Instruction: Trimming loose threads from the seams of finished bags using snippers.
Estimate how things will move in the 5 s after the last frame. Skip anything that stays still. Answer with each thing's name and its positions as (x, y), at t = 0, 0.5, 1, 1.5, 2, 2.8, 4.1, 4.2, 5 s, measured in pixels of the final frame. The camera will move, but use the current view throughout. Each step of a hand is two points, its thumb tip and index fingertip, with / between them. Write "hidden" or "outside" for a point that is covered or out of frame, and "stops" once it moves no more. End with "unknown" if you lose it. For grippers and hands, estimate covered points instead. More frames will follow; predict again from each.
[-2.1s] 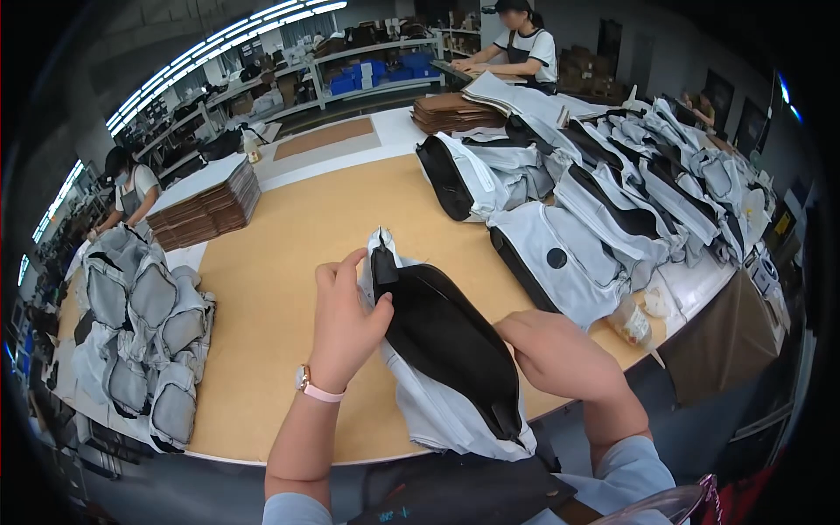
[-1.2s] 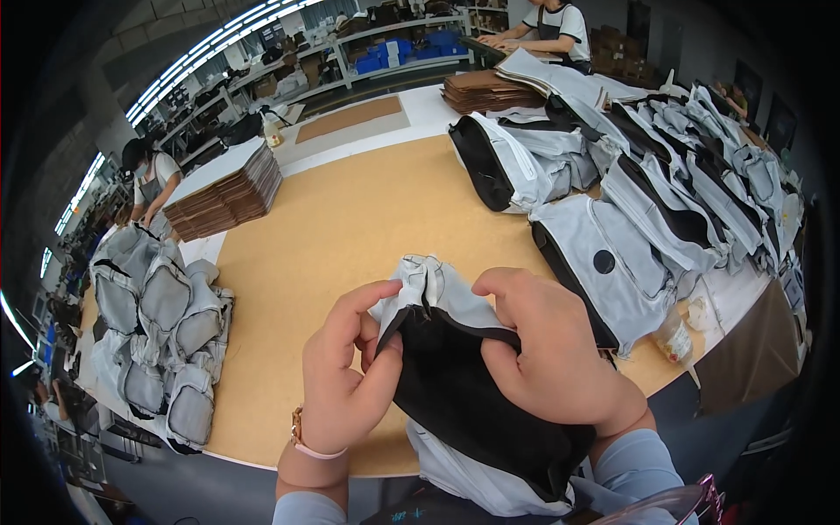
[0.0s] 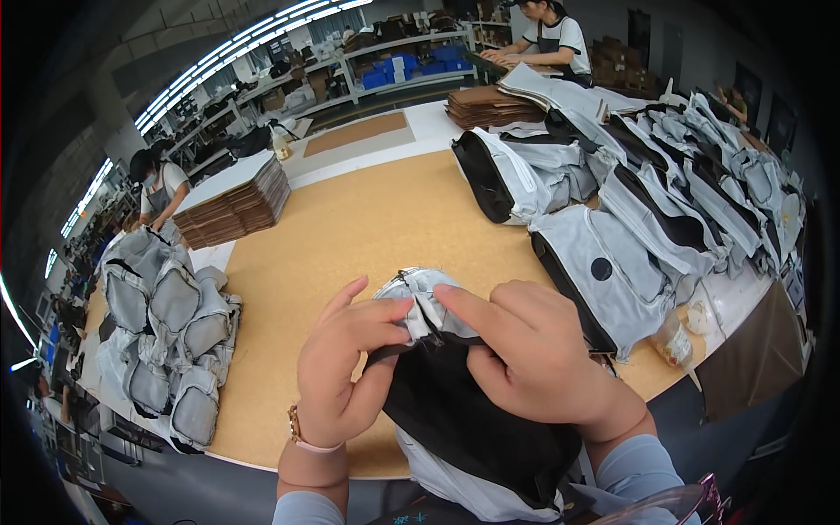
light gray bag with black lining: (470, 407) (482, 435) (499, 432) (497, 426) (485, 425) (482, 425) (487, 433) (492, 436) (483, 435)
red-handled metal thread snippers: (610, 366) (610, 366) (610, 366) (602, 360) (651, 383) (533, 353) (537, 358) (569, 336) (539, 383)
left hand: (389, 356)/(407, 343) (428, 343)/(446, 300) (452, 353)/(470, 343) (457, 352)/(453, 339) (446, 345)/(441, 339) (467, 360)/(462, 339) (467, 373)/(473, 342) (470, 375)/(473, 343) (450, 370)/(462, 360)
right hand: (477, 342)/(445, 294) (469, 380)/(470, 329) (609, 385)/(609, 368) (609, 382)/(611, 366) (654, 397)/(652, 402) (522, 370)/(539, 353) (514, 375)/(541, 363) (534, 354)/(563, 342) (511, 408)/(535, 387)

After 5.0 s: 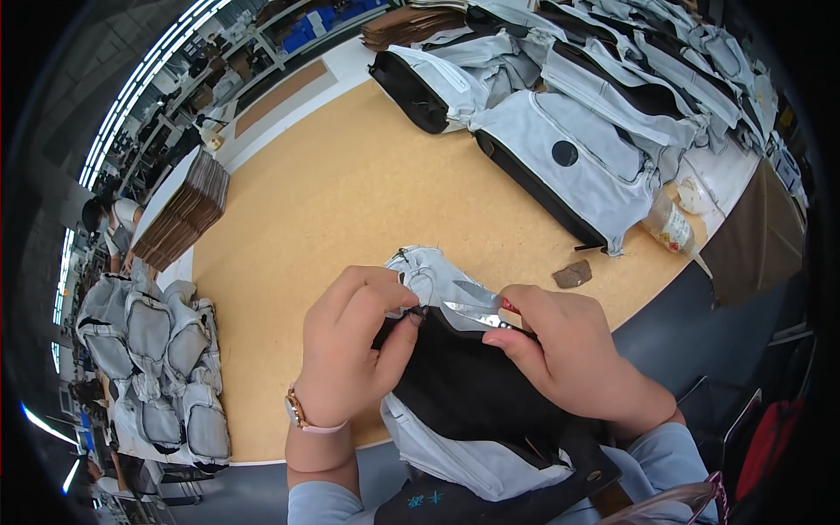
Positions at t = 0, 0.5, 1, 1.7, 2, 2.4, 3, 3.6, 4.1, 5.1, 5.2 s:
light gray bag with black lining: (459, 383) (465, 370) stops
red-handled metal thread snippers: (496, 314) (490, 316) (484, 320) (482, 331) (487, 330) (490, 332) (486, 341) (498, 338) (491, 348) (500, 348) (500, 351)
left hand: (402, 313)/(405, 299) (419, 316)/(417, 300) (422, 322)/(419, 309) (424, 326)/(423, 316) (429, 333)/(430, 328) (421, 327)/(420, 318) (432, 336)/(432, 332) (438, 336)/(435, 332) (439, 343)/(436, 345) stops
right hand: (484, 343)/(508, 310) (478, 343)/(500, 312) (466, 349)/(498, 315) (468, 357)/(499, 335) (476, 358)/(505, 343) (473, 361)/(502, 330) (469, 364)/(499, 349) (477, 368)/(507, 333) (475, 372)/(499, 354) (481, 377)/(508, 344) (479, 380)/(507, 347)

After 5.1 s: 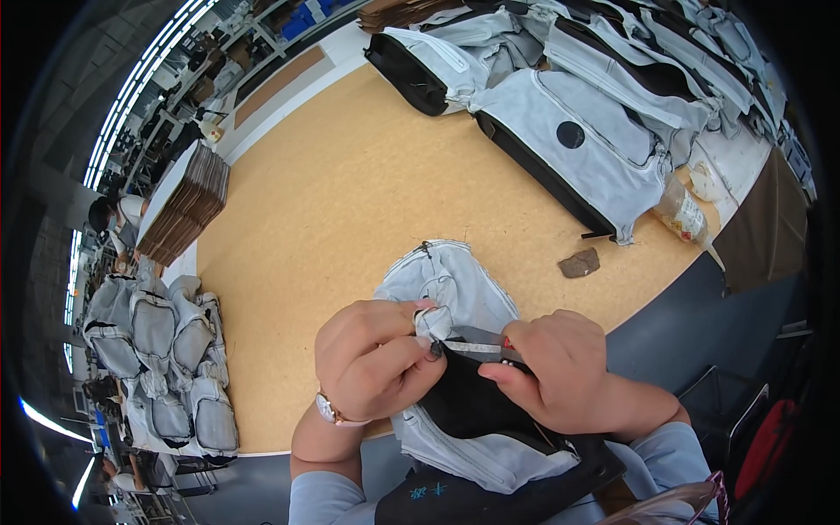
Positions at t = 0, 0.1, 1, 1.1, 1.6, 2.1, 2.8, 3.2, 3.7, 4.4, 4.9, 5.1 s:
red-handled metal thread snippers: (497, 348) (497, 350) (516, 345) (516, 350) (504, 343) (498, 345) (497, 333) (497, 333) (497, 341) (527, 317) (513, 361) (512, 360)
left hand: (435, 338)/(423, 346) (435, 337)/(424, 346) (439, 337)/(425, 345) (437, 334)/(429, 341) (439, 333)/(429, 339) (454, 348)/(437, 367) (445, 335)/(430, 334) (439, 338)/(424, 338) (449, 345)/(434, 346) (454, 349)/(437, 349) stops
right hand: (477, 377)/(506, 343) (475, 381)/(505, 346) (489, 374)/(512, 346) (488, 386)/(516, 348) (479, 378)/(506, 345) (484, 372)/(504, 363) (479, 366)/(500, 330) (483, 362)/(510, 339) (483, 362)/(516, 345) (505, 346)/(529, 331) (497, 387)/(528, 367) (492, 387)/(527, 371)

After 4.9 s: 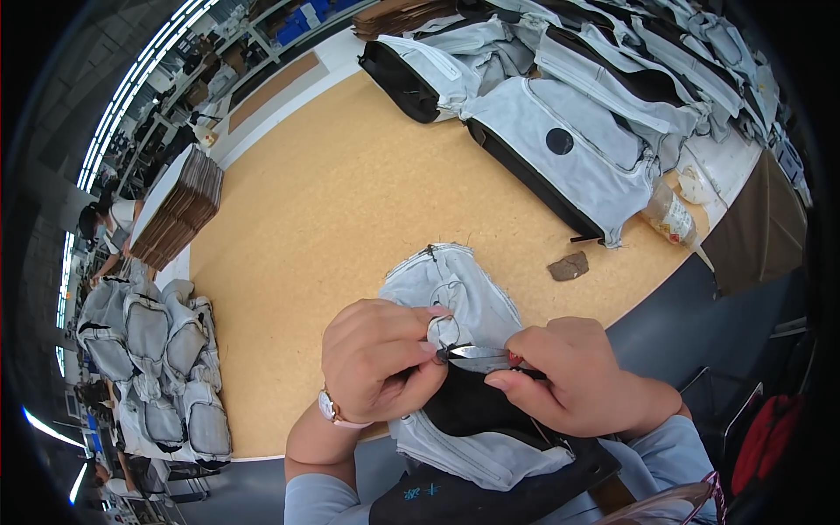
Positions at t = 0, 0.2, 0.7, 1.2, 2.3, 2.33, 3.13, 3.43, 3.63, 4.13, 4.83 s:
red-handled metal thread snippers: (504, 360) (503, 358) (495, 363) (604, 322) (508, 369) (508, 370) (507, 364) (510, 367) (527, 368) (512, 364) (558, 317)
left hand: (443, 347)/(430, 345) (442, 349)/(432, 350) (440, 348)/(434, 350) (437, 346)/(441, 352) (445, 350)/(448, 359) (445, 350)/(448, 359) (440, 350)/(443, 362) (445, 352)/(448, 364) (452, 353)/(453, 364) (450, 351)/(448, 363) (467, 326)/(442, 300)
right hand: (488, 385)/(519, 365) (484, 385)/(518, 369) (489, 379)/(508, 386) (611, 335)/(587, 361) (496, 389)/(515, 388) (496, 389)/(515, 388) (492, 384)/(510, 381) (508, 374)/(510, 389) (518, 377)/(527, 382) (502, 386)/(517, 384) (547, 340)/(538, 333)

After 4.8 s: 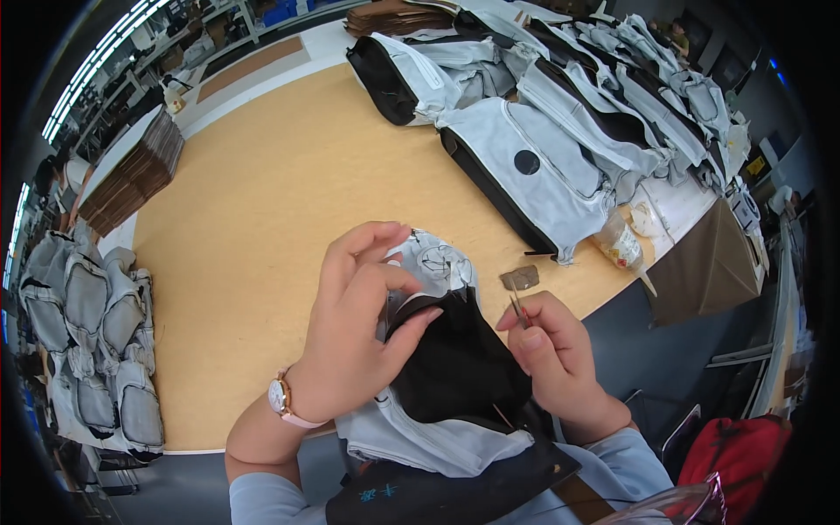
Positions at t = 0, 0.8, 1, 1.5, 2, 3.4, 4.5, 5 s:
light gray bag with black lining: (436, 361) (409, 370) (408, 372) (422, 374) stops
red-handled metal thread snippers: (522, 316) (504, 372) (493, 389) (540, 378) (497, 377) (501, 351) (492, 336) (501, 332)
left hand: (432, 320)/(416, 289) (423, 363)/(405, 367) (421, 367)/(412, 371) (426, 355)/(407, 362) (426, 361)/(412, 358) (417, 344)/(417, 348) (425, 344)/(427, 338) (432, 342)/(434, 345)
right hand: (512, 336)/(502, 330) (465, 373)/(450, 343) (470, 372)/(454, 355) (492, 365)/(489, 341) (487, 367)/(466, 356) (484, 375)/(522, 352) (479, 357)/(521, 346) (487, 355)/(528, 338)

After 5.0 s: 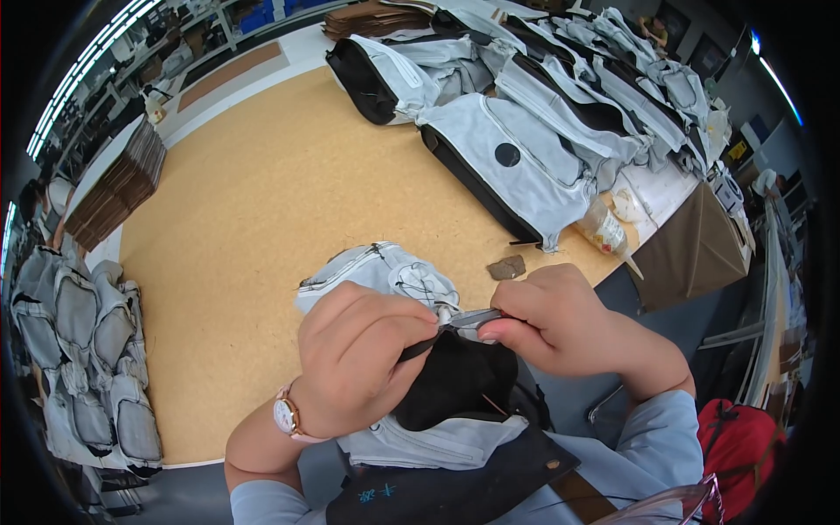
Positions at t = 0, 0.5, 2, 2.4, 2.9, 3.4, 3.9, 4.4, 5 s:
red-handled metal thread snippers: (491, 318) (488, 319) (486, 321) (561, 240) (549, 255) (560, 265) (575, 271) stops
left hand: (424, 333)/(426, 333) (426, 334)/(427, 336) (422, 335)/(419, 331) (420, 322)/(415, 322) (411, 320)/(423, 322) (420, 340)/(405, 327) (408, 312)/(416, 269) (400, 306)/(406, 267) (397, 306)/(398, 269)
right hand: (479, 342)/(518, 323) (476, 348)/(514, 328) (473, 344)/(515, 332) (537, 251)/(551, 245) (541, 264)/(557, 251) (552, 267)/(568, 257) (454, 295)/(462, 275) outside outside

